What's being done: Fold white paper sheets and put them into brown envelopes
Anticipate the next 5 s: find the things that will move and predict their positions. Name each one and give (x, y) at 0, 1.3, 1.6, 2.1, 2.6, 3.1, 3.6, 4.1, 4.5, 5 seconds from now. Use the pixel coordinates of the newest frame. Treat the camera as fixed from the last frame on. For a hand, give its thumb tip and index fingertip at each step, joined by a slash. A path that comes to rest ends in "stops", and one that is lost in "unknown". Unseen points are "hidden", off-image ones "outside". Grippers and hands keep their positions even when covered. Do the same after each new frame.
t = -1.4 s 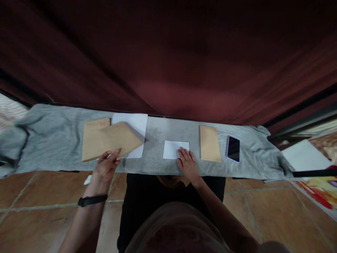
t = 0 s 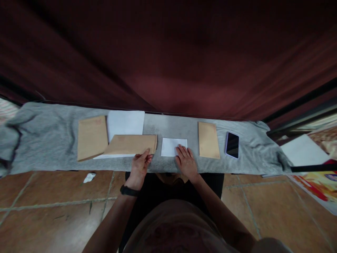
left hand: (151, 150)/(147, 153) (172, 152)/(168, 142) (170, 159)/(173, 151) (170, 156)/(176, 155) (166, 143)/(165, 137) (167, 144)/(167, 137) (183, 155)/(179, 145) (177, 152)/(177, 142) (175, 153)/(174, 143) (175, 158)/(169, 146)
right hand: (177, 157)/(176, 149) (183, 151)/(186, 142) (181, 156)/(181, 146) (180, 157)/(179, 148) (188, 144)/(186, 147) (179, 153)/(178, 144) (180, 155)/(178, 145) (182, 150)/(180, 143) (180, 153)/(181, 144) (182, 156)/(185, 146)

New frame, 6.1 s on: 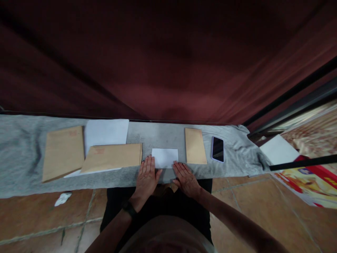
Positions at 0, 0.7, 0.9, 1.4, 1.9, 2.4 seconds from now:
left hand: (161, 170)/(156, 158) (163, 164)/(165, 152) (162, 164)/(162, 152) (165, 161)/(164, 152) (166, 162)/(165, 152) (163, 164)/(166, 153)
right hand: (173, 180)/(172, 166) (166, 163)/(165, 154) (167, 162)/(167, 153) (169, 161)/(169, 151) (170, 161)/(170, 152) (164, 162)/(165, 153)

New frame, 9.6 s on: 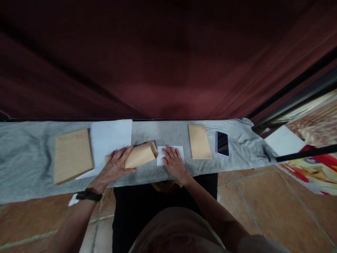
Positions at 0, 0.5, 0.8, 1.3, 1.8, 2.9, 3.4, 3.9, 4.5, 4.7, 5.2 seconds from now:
brown envelope: (132, 156) (133, 157) (133, 157) (133, 158) (132, 158) (134, 159) (140, 159) (142, 158) (143, 158) (143, 158) (146, 151)
folded white paper: (170, 155) (170, 155) (169, 155) (175, 150) (170, 153) (165, 154) (165, 156) hidden hidden hidden hidden
left hand: (134, 168)/(132, 146) (134, 168)/(133, 146) (134, 170)/(134, 147) (134, 170)/(134, 148) (134, 170)/(134, 148) (137, 172)/(136, 148) (141, 172)/(143, 148) (143, 171)/(146, 147) (144, 170)/(146, 148) (144, 170)/(146, 148) (145, 163)/(146, 144)
right hand: (164, 159)/(163, 150) (177, 157)/(183, 145) (177, 155)/(183, 146) (184, 150)/(183, 152) (179, 152)/(177, 155) (174, 151)/(173, 153) (169, 155)/(167, 156) (167, 155)/(163, 155) (165, 153)/(165, 156) (166, 153)/(167, 151) (167, 155)/(166, 154)

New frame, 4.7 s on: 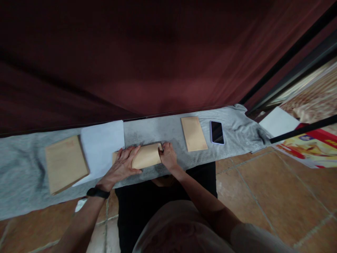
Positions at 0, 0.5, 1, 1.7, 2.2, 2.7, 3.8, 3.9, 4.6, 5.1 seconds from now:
brown envelope: (138, 157) (139, 150) (154, 141) (154, 145) stops
left hand: (140, 169)/(140, 147) (140, 162)/(138, 143) (159, 154)/(155, 154) (153, 161)/(149, 158) (157, 141)/(156, 132) (160, 147)/(162, 138) (156, 169)/(154, 157) (154, 167)/(154, 157) (153, 165)/(156, 158) (153, 165)/(157, 161)
right hand: (160, 149)/(161, 147) (161, 151)/(160, 150) (165, 151)/(167, 149) (167, 160)/(162, 155) (165, 162)/(160, 157) (165, 163)/(160, 157) (168, 160)/(164, 156) (168, 158)/(163, 154) (167, 160)/(163, 157) (167, 160)/(164, 159)

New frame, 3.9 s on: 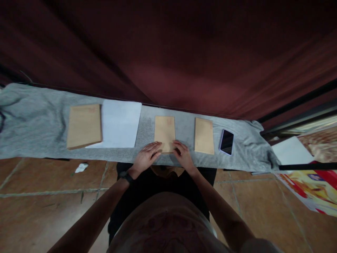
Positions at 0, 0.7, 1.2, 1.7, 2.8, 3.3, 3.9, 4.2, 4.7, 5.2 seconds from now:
left hand: (161, 155)/(162, 145) (159, 152)/(163, 147) (160, 152)/(163, 150) (161, 157)/(163, 150) (174, 132)/(176, 124) (168, 155)/(172, 145) (161, 155)/(164, 151) (161, 154)/(164, 151) (160, 153)/(164, 149) (162, 159)/(166, 150)
right hand: (174, 151)/(171, 145) (173, 152)/(170, 148) (173, 152)/(170, 150) (169, 157)/(167, 148) (170, 164)/(168, 152) (170, 164)/(168, 152) (171, 155)/(168, 152) (172, 151)/(169, 150) (172, 151)/(171, 151) (170, 153)/(167, 149)

